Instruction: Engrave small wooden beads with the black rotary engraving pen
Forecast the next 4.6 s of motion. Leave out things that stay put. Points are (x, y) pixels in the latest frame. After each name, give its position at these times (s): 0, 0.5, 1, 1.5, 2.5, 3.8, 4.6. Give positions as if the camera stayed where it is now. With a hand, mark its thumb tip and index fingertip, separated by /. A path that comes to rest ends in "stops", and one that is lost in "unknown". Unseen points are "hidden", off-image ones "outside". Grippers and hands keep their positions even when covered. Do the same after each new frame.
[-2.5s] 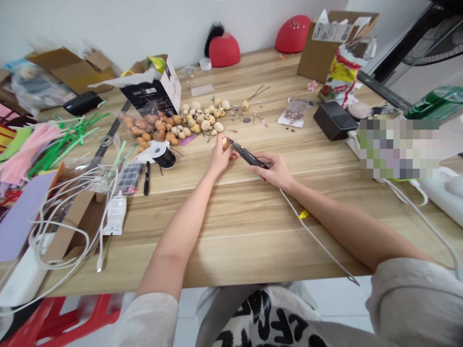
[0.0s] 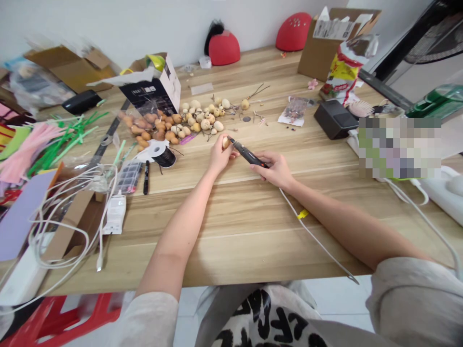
left hand: (237, 140)/(233, 138) (237, 140)/(233, 138) (238, 142)/(234, 138) (239, 143)/(234, 139) (226, 133)/(220, 126) (232, 140)/(228, 136) (232, 139)/(227, 137)

